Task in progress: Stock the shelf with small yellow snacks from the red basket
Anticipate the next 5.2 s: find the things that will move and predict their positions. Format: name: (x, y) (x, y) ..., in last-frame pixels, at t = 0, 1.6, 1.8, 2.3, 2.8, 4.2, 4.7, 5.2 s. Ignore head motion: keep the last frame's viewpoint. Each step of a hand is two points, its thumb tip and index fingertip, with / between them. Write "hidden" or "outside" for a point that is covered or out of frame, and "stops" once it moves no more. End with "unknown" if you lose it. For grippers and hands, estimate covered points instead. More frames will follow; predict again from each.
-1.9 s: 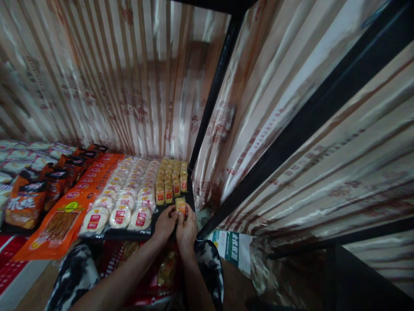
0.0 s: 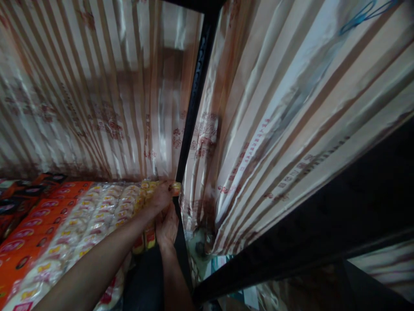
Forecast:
small yellow snack pack with red label: (176, 188) (175, 194) stops
left hand: (172, 190)/(177, 185) (179, 193)/(178, 190) (171, 192)/(172, 191) (165, 204)/(166, 205) (168, 205)/(169, 203) (174, 194)/(178, 198) stops
right hand: (161, 213)/(170, 201) (161, 215)/(171, 203) (162, 212)/(174, 202) (174, 217)/(174, 209) (173, 215)/(173, 209) (163, 216)/(161, 211) (163, 215)/(162, 211) (166, 214)/(166, 208)

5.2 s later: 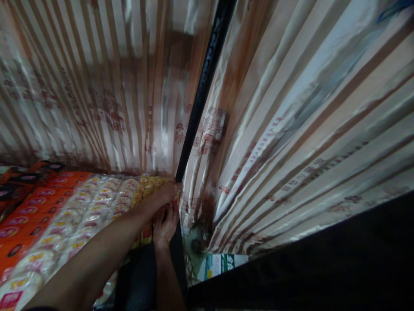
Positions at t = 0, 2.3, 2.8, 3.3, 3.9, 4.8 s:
right hand: (164, 211)/(165, 204) (151, 248)/(150, 234) (149, 254)/(146, 242) (153, 257)/(151, 244) (146, 259)/(158, 231) (146, 261)/(153, 232)

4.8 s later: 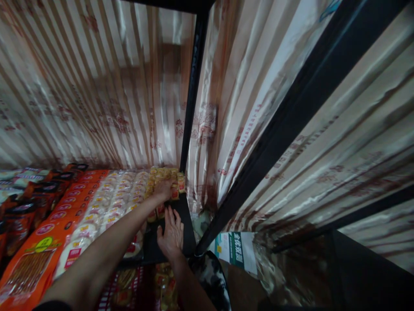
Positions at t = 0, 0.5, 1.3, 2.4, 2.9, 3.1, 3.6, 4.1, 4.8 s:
small yellow snack pack with red label: hidden hidden hidden (160, 209) (169, 199) (171, 196) (175, 192) stops
left hand: (174, 188)/(177, 184) (181, 187)/(185, 185) (182, 186)/(184, 180) (160, 202)/(163, 204) unknown

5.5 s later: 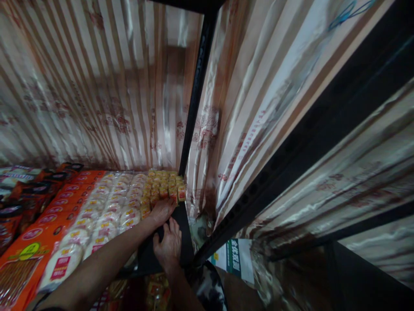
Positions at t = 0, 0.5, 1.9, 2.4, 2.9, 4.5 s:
small yellow snack pack with red label: (146, 212) hidden (146, 229) (151, 221) (179, 204) (182, 201)
left hand: (170, 209)/(174, 208) (166, 207)/(170, 206) (147, 216)/(153, 208) (149, 220)/(156, 212) (176, 200)/(180, 192) unknown
right hand: (160, 236)/(162, 223) (160, 235)/(161, 222) (159, 236)/(159, 222) (163, 235)/(160, 225) (162, 235)/(157, 233) (162, 236)/(156, 234)

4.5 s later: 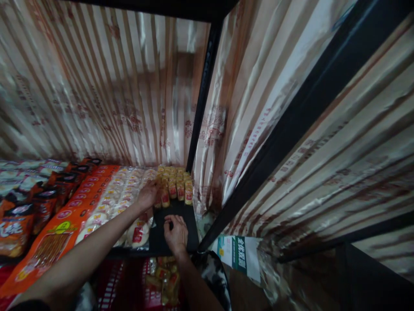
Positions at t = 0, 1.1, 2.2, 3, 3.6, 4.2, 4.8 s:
right hand: (170, 223)/(165, 221) (173, 222)/(171, 212) (183, 207)/(187, 194) stops

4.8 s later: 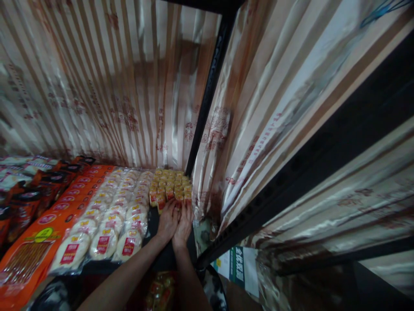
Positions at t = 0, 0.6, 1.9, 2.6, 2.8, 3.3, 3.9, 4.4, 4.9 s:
left hand: (175, 208)/(178, 202) (175, 208)/(178, 202) (165, 217)/(168, 202) (165, 213)/(167, 205) (165, 212)/(167, 205) (168, 210)/(168, 205) (170, 212)/(173, 206) stops
right hand: (180, 212)/(182, 200) (181, 213)/(184, 200) (180, 218)/(174, 206) (180, 217)/(180, 200) (179, 217)/(181, 200) (181, 213)/(183, 199) (183, 192)/(188, 184) (183, 191)/(189, 185) (179, 192)/(186, 184)

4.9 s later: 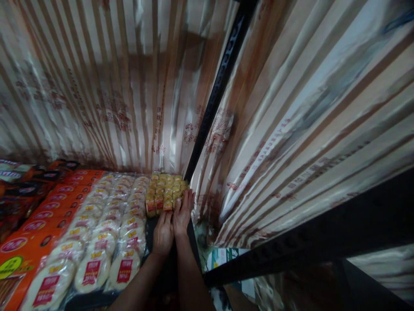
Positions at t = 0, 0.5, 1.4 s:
left hand: (170, 221)/(173, 214) (170, 221)/(175, 216) (174, 187)/(176, 187)
right hand: (180, 200)/(187, 190) (181, 218)/(185, 206) (177, 217)/(183, 206)

